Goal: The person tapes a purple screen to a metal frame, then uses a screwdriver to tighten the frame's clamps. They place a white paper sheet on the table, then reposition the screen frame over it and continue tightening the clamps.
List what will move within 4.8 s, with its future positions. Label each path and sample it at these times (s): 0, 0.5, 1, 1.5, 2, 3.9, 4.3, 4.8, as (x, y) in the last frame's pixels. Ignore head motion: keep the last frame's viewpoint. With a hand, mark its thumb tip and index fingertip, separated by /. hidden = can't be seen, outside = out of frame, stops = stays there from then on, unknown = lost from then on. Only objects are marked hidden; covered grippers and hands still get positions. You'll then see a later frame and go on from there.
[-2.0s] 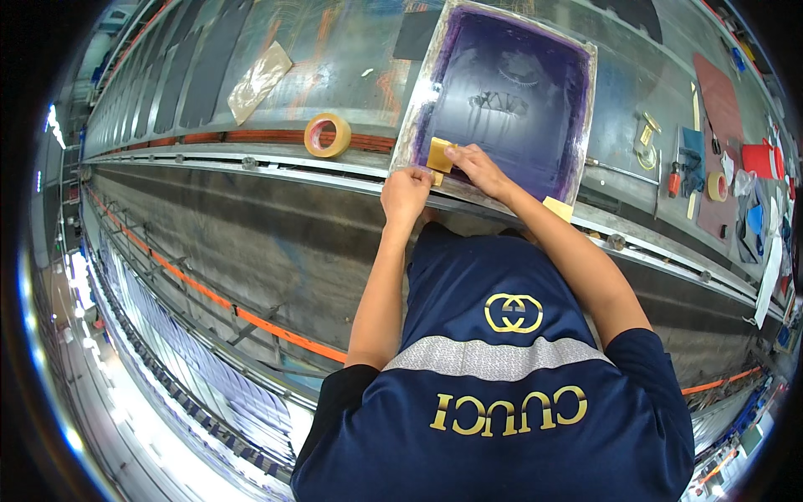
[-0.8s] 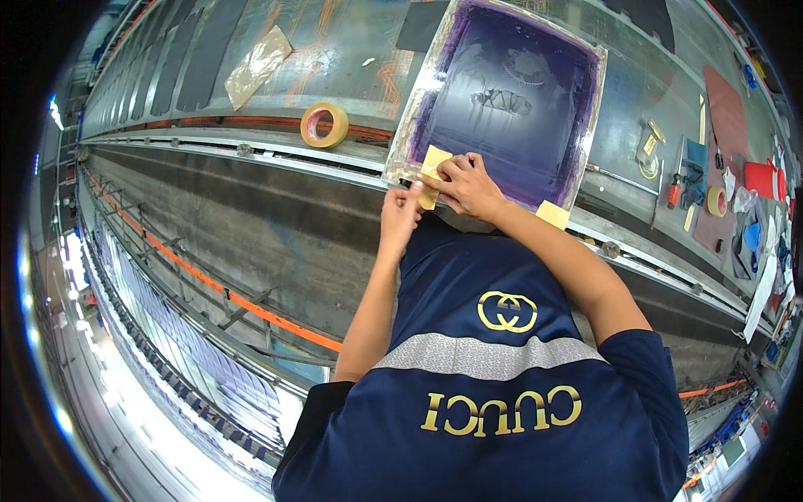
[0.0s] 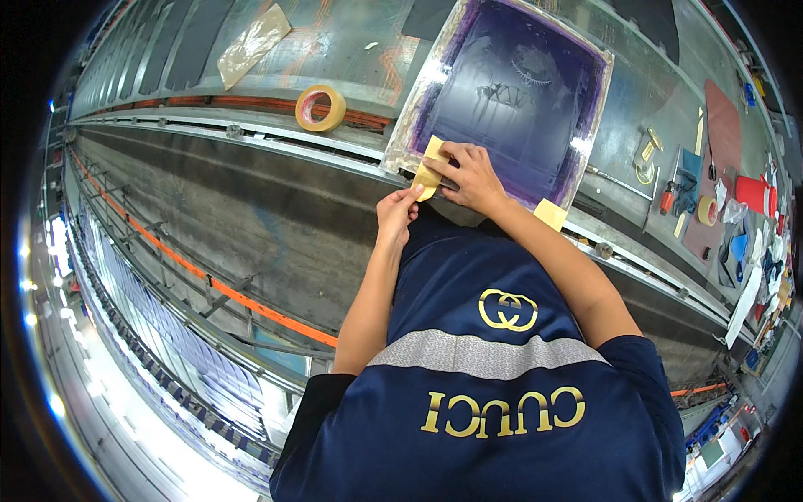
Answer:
purple printing screen in metal frame: (507, 104) (507, 104) (507, 104) (543, 73) (566, 33) (636, 42) outside outside
strip of yellow tape: (429, 169) (427, 168) (422, 166) hidden hidden outside outside hidden
left hand: (420, 187)/(417, 193) (415, 188)/(413, 190) (374, 183)/(370, 163) (519, 99)/(539, 57) (515, 39)/(525, 4) outside unknown
right hand: (446, 191)/(428, 158) (439, 190)/(413, 179) (456, 194)/(443, 151) (465, 65)/(468, 34) outside (710, 184)/(754, 168) (683, 75)/(700, 64) unknown

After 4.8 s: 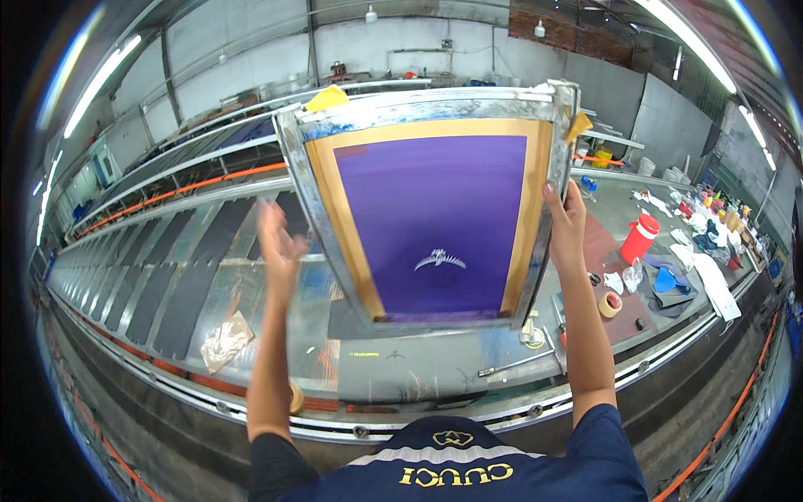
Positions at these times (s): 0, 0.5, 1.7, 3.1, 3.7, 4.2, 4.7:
purple printing screen in metal frame: (433, 223) (426, 271) (383, 331) (384, 350) stops
strip of yellow tape: (326, 99) (321, 128) (340, 246) (353, 274) stops
left hand: (308, 241)/(271, 205) (344, 348)/(346, 348) (333, 363)/(325, 358) (380, 380)/(376, 361) (326, 376)/(321, 375) (318, 413)/(315, 414) (340, 417)/(336, 403)
right hand: (548, 183)/(546, 178) (540, 194)/(566, 156) (437, 346)/(454, 330) (388, 379)/(388, 362) (443, 377)/(442, 370) (472, 404)/(474, 398) (411, 419)/(413, 399)

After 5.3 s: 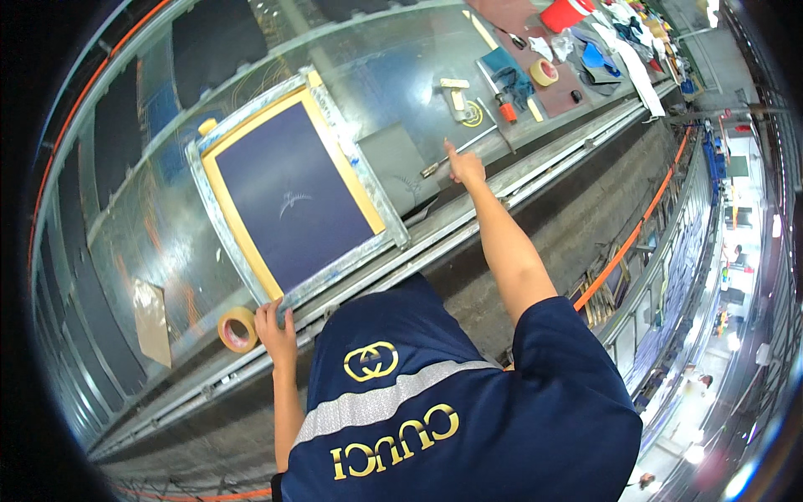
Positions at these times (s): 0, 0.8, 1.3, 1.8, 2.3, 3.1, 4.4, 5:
purple printing screen in metal frame: (294, 195) (294, 195) (293, 191) (341, 141) (647, 345) (667, 396) (684, 389) (694, 411)
strip of yellow tape: (207, 127) (207, 127) (205, 127) outside (716, 317) hidden hidden hidden
metal T-handle socket wrench: (462, 148) (325, 269) (222, 378) (321, 401) (551, 365) (598, 352) (590, 398) (555, 458)
left hand: (288, 311)/(279, 301) (280, 283)/(270, 294) (259, 387)/(263, 388) (235, 405)/(250, 414) (533, 373)/(527, 367) (565, 383)/(540, 375) (580, 418)/(566, 393) (584, 431)/(576, 409)
right hand: (444, 156)/(455, 171) (359, 221)/(365, 237) (373, 201)/(392, 186) (440, 220)/(445, 195) (605, 404)/(604, 395) (617, 448)/(611, 442) (628, 436)/(624, 430) (648, 442)/(644, 433)

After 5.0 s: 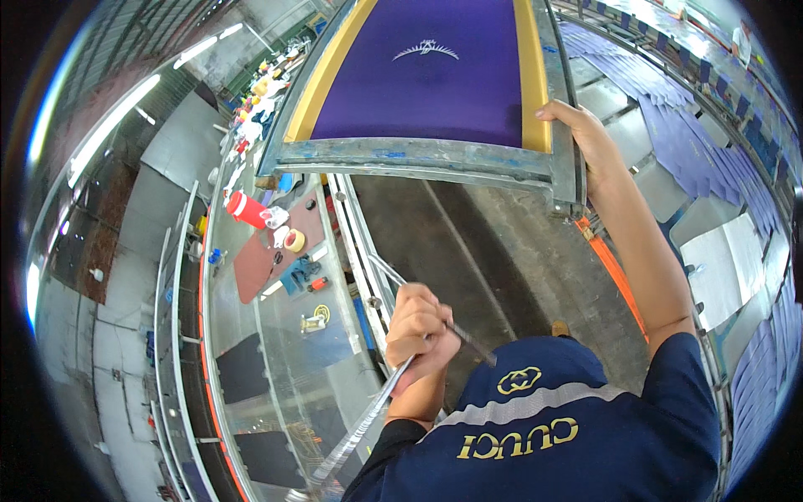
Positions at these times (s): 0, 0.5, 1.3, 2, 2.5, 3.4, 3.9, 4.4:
purple printing screen in metal frame: (427, 69) (433, 75) (447, 59) (483, 62) (481, 53) (492, 56) (495, 58) (509, 59)
metal T-handle socket wrench: (364, 424) (429, 306) (349, 393) (360, 366) (348, 368) (359, 356) (354, 341) (351, 327)
left hand: (423, 338)/(442, 314) (419, 298)/(442, 294) (407, 358)/(433, 325) (405, 328)/(439, 289) (400, 333)/(433, 290) (410, 322)/(442, 287) (406, 316)/(439, 284) (407, 307)/(442, 280)
right hand: (542, 110)/(541, 113) (540, 117)/(542, 116) (594, 121)/(594, 112) (608, 136)/(607, 140) (620, 137)/(615, 134) (646, 148)/(641, 126) (642, 148)/(639, 129) (627, 140)/(632, 126)

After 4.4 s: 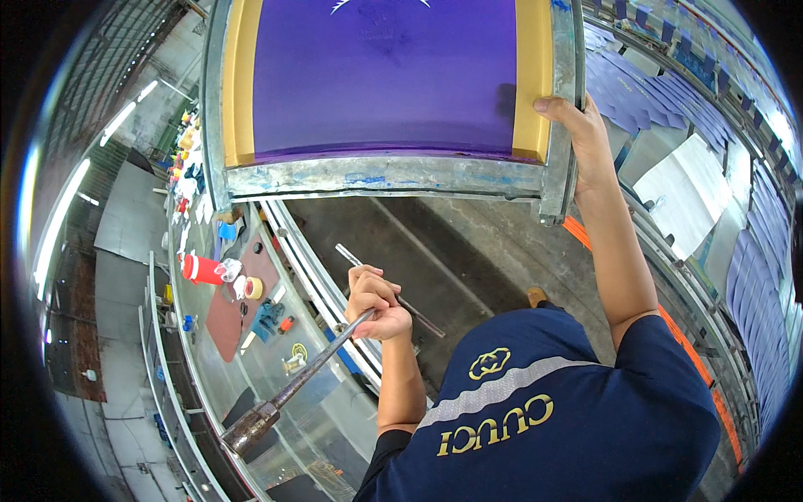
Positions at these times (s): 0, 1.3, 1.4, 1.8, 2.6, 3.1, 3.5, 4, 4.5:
purple printing screen in metal frame: (386, 56) (391, 105) (397, 119) (359, 202) (284, 330) (266, 406) (314, 493) outside outside
strip of yellow tape: hidden hidden (317, 40) (287, 171) (212, 327) (197, 448) outside hidden hidden
metal T-handle socket wrench: (307, 373) (467, 243) (435, 251) (374, 399) (343, 434) (338, 434) (334, 435) stops
small yellowish metal piece: (285, 366) (285, 366) (285, 366) (285, 366) (285, 366) (285, 366) (285, 366) (288, 375) (269, 361)
left hand: (352, 341)/(383, 302) (467, 264)/(468, 274) (450, 279)/(456, 291) (404, 406)/(394, 408) (366, 437)/(356, 439) (355, 460)/(363, 451) (387, 478)/(397, 472) (415, 478)/(426, 480) (412, 473)/(425, 483)
right hand: (538, 103)/(543, 86) (487, 114)/(496, 109) (485, 117)/(483, 116) (425, 177)/(428, 175) (324, 298)/(317, 281) (249, 350)/(254, 345) (288, 319)/(288, 319) (299, 375)/(287, 372) (273, 365)/(272, 368)

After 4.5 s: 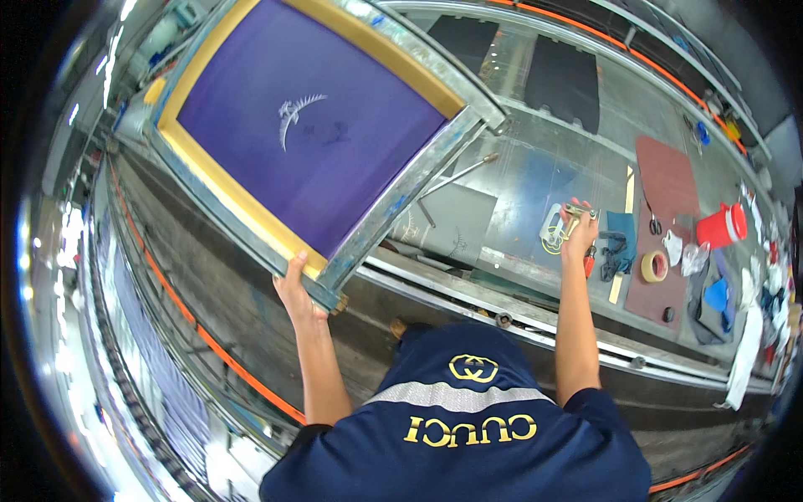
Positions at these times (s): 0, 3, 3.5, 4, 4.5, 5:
purple printing screen in metal frame: (307, 123) outside (344, 496) (317, 498) outside outside
strip of yellow tape: (154, 92) outside outside hidden hidden hidden
left hand: (302, 254)/(293, 244) (443, 488)/(435, 488) (439, 483)/(430, 486) (425, 497)/(418, 500) outside outside

